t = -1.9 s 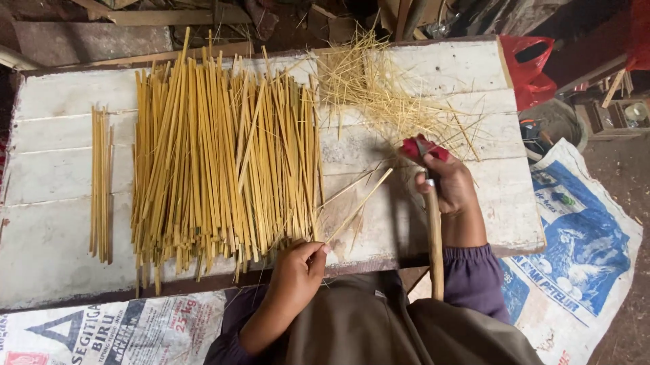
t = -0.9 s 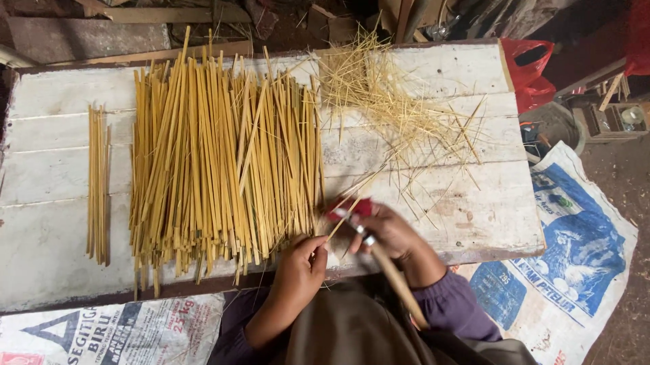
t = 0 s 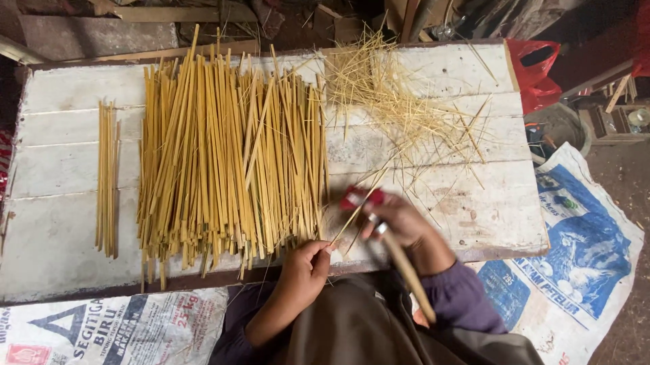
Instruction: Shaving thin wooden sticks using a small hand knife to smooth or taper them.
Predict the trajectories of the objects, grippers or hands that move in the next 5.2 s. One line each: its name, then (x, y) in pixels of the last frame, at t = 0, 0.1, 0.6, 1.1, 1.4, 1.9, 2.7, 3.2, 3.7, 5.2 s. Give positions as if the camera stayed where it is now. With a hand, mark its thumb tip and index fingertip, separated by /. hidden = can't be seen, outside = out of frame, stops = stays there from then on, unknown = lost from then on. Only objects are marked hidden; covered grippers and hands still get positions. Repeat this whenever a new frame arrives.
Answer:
wooden-handled knife: (398, 258) (427, 233) (425, 240) (388, 278) (435, 235) (409, 252) (400, 261) (374, 278) (396, 261) (368, 287)
red cloth: (362, 198) (401, 159) (399, 159) (346, 217) (412, 156) (385, 185) (369, 190) (339, 220) (370, 200) (332, 234)
thin wooden stick: (361, 206) (362, 210) (359, 206) (358, 210) (364, 214) (361, 213) (342, 224) (296, 265) (299, 259) (339, 231)
left hand: (328, 250)/(332, 246) (328, 254)/(335, 249) (326, 253)/(333, 238) (328, 255)/(339, 243) (328, 256)/(342, 249) (333, 250)/(331, 232) (324, 242)/(326, 242) (329, 238)/(328, 241) (329, 239)/(326, 242) (329, 255)/(336, 250)
right hand: (363, 208)/(348, 194) (406, 170)/(390, 156) (403, 179)/(390, 162) (354, 234)/(355, 233) (415, 172)/(399, 153) (384, 197)/(379, 195) (374, 212)/(359, 192) (342, 238)/(337, 231) (374, 213)/(361, 199) (333, 248)/(331, 254)

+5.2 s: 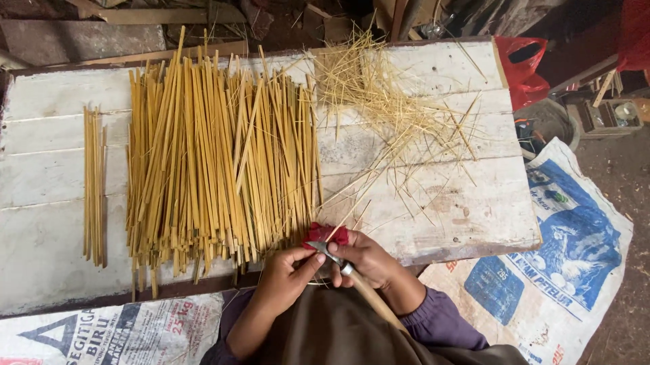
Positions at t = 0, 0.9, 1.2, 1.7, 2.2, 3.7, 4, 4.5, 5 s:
wooden-handled knife: (364, 288) (377, 269) (402, 254) (407, 251) (440, 228) (390, 216) (260, 205) (276, 230) (378, 261)
red cloth: (326, 235) (343, 217) (376, 192) (383, 178) (423, 157) (357, 141) (174, 152) (210, 171) (345, 194)
thin wooden stick: (333, 232) (350, 215) (355, 216) (350, 207) (358, 210) (255, 155) (94, 177) (101, 175) (109, 191)
left hand: (323, 257)/(330, 252) (319, 256)/(318, 259) (320, 261)/(318, 248) (315, 253)/(317, 257) (315, 259)/(318, 257) (217, 248)/(221, 232) (103, 240)/(95, 234) (111, 219)/(91, 216) (238, 189)/(235, 194)
right hand: (328, 249)/(326, 256) (348, 228)/(331, 223) (377, 202)/(384, 213) (384, 198)/(371, 175) (427, 175)/(411, 149) (361, 157)/(352, 140) (183, 166)/(168, 157) (217, 183)/(192, 171) (350, 208)/(336, 196)

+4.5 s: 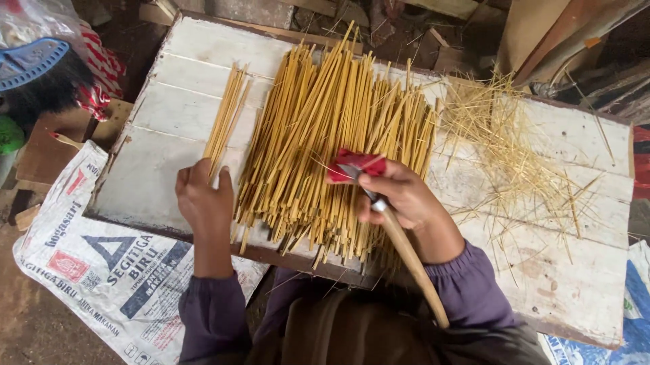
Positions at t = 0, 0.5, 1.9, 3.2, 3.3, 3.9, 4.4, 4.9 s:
wooden-handled knife: (400, 241) (467, 303) (464, 306) (526, 292) (528, 291) (469, 313) (468, 312) (445, 322)
red cloth: (355, 165) (451, 227) (480, 219) (521, 213) (530, 212) (446, 236) (450, 232) (418, 248)
thin wooden stick: (231, 130) (232, 147) stops
thin wooden stick: hidden hidden (449, 238) (459, 251) (451, 242) (454, 236) (452, 243) (443, 252)
left hand: (223, 172)/(212, 163) (346, 185)/(340, 188) (403, 271)/(403, 266) (409, 281)/(406, 283) (402, 280)/(404, 268) (406, 274)/(415, 271) (404, 274)/(406, 271) (405, 274)/(406, 269)
right hand: (360, 178)/(337, 159) (452, 242)/(441, 225) (453, 252)/(461, 227) (522, 227)/(511, 208) (529, 231)/(519, 205) (452, 262)/(434, 238) (449, 258)/(444, 251) (421, 273)/(420, 274)

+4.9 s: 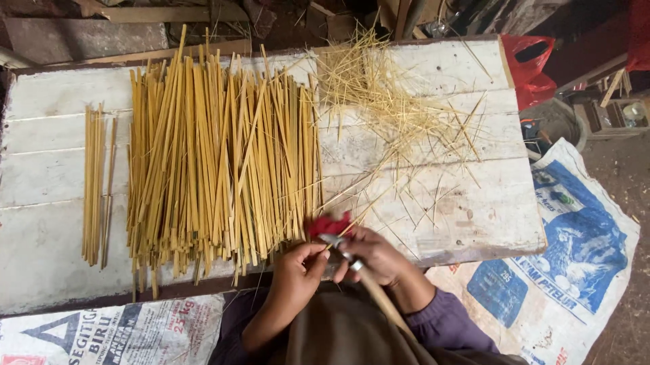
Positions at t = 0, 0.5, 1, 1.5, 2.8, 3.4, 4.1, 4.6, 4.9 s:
wooden-handled knife: (372, 287) (374, 283) (442, 237) (420, 241) (412, 252) (415, 247) (371, 275) (383, 270) (413, 254)
red cloth: (330, 225) (335, 221) (434, 165) (396, 171) (385, 189) (393, 176) (335, 218) (350, 211) (387, 183)
thin wooden stick: (355, 220) (362, 214) (368, 215) (366, 213) (364, 213) (362, 215) (354, 211) (337, 232) (334, 238)
left hand: (325, 254)/(326, 249) (326, 252)/(330, 244) (324, 259)/(322, 257) (321, 256)/(321, 255) (318, 254)/(316, 250) (315, 252)/(312, 252) (315, 241)/(312, 239) (330, 245)/(330, 230) (326, 252)/(328, 243)
right hand: (338, 248)/(339, 249) (345, 244)/(336, 229) (441, 178)/(435, 172) (404, 189)/(391, 173) (391, 202)/(390, 203) (398, 193)/(390, 188) (341, 232)/(333, 227) (354, 224)/(337, 209) (392, 201)/(380, 181)

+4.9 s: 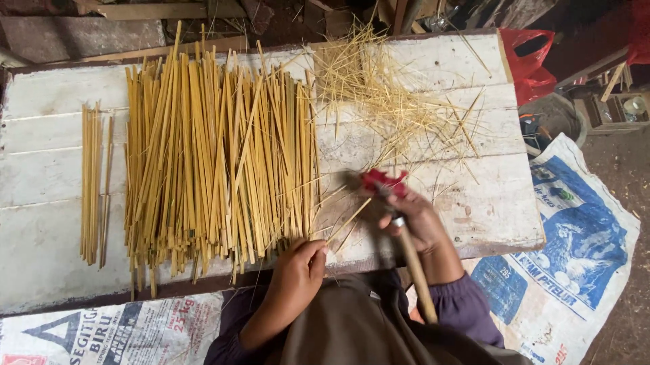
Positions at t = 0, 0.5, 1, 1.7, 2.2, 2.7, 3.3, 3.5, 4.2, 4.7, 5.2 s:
wooden-handled knife: (410, 253) (377, 285) (383, 276) (419, 263) (420, 250) (419, 242) (373, 278) (402, 248) (400, 243) (411, 241) (413, 256)
red cloth: (384, 182) (336, 230) (345, 222) (401, 194) (400, 179) (396, 166) (332, 224) (366, 178) (366, 180) (379, 170) (384, 178)
thin wooden stick: (331, 237) (334, 244) (334, 246) (282, 191) (365, 206) (348, 212) (344, 216) (351, 210) (345, 219) (346, 223) (347, 227)
left hand: (323, 251)/(325, 243) (329, 253)/(333, 253) (328, 257)/(336, 261) (304, 212)/(306, 202) (320, 262)/(313, 233) (312, 255)/(313, 257) (318, 255)/(319, 258) (318, 257)/(322, 247) (314, 262)/(321, 252) (315, 268)/(325, 265) (316, 268)/(317, 263)
right hand: (388, 200)/(376, 180) (345, 246)/(339, 243) (352, 237)/(337, 226) (408, 211)/(399, 197) (403, 195)/(405, 197) (400, 184)/(387, 165) (339, 240)/(334, 236) (377, 194)/(365, 184) (373, 191)/(369, 190) (390, 185)/(381, 177) (390, 198)/(373, 175)

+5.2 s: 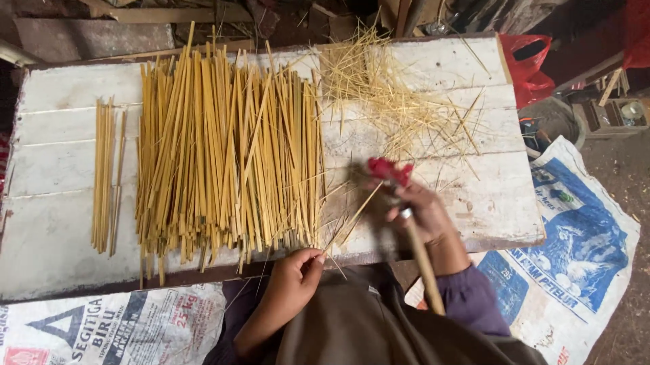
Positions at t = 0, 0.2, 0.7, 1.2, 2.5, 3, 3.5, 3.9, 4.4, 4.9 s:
wooden-handled knife: (417, 247) (375, 273) (384, 258) (392, 261) (434, 236) (398, 255) (391, 257) (416, 246) (403, 252) (427, 221)
red cloth: (389, 171) (338, 220) (350, 203) (362, 200) (420, 165) (364, 192) (368, 188) (401, 178) (379, 181) (407, 151)
thin wooden stick: (352, 219) (347, 219) (343, 218) (347, 220) (296, 184) (256, 208) (313, 211) (355, 205) (350, 211) (370, 198)
left hand: (322, 259)/(323, 254) (318, 258)/(319, 252) (311, 254)/(311, 250) (309, 256)/(311, 251) (276, 214)/(287, 204) (266, 207)/(271, 198) (312, 215)/(315, 208) (283, 241)/(289, 232) (308, 255)/(313, 252) (307, 260)/(317, 266)
right hand: (395, 191)/(378, 170) (344, 234)/(327, 214) (358, 215)/(355, 213) (366, 217)/(356, 207) (428, 182)/(417, 170) (383, 203)/(364, 201) (372, 203)/(368, 200) (405, 194)/(398, 190) (384, 197)/(372, 188) (415, 161)/(406, 150)

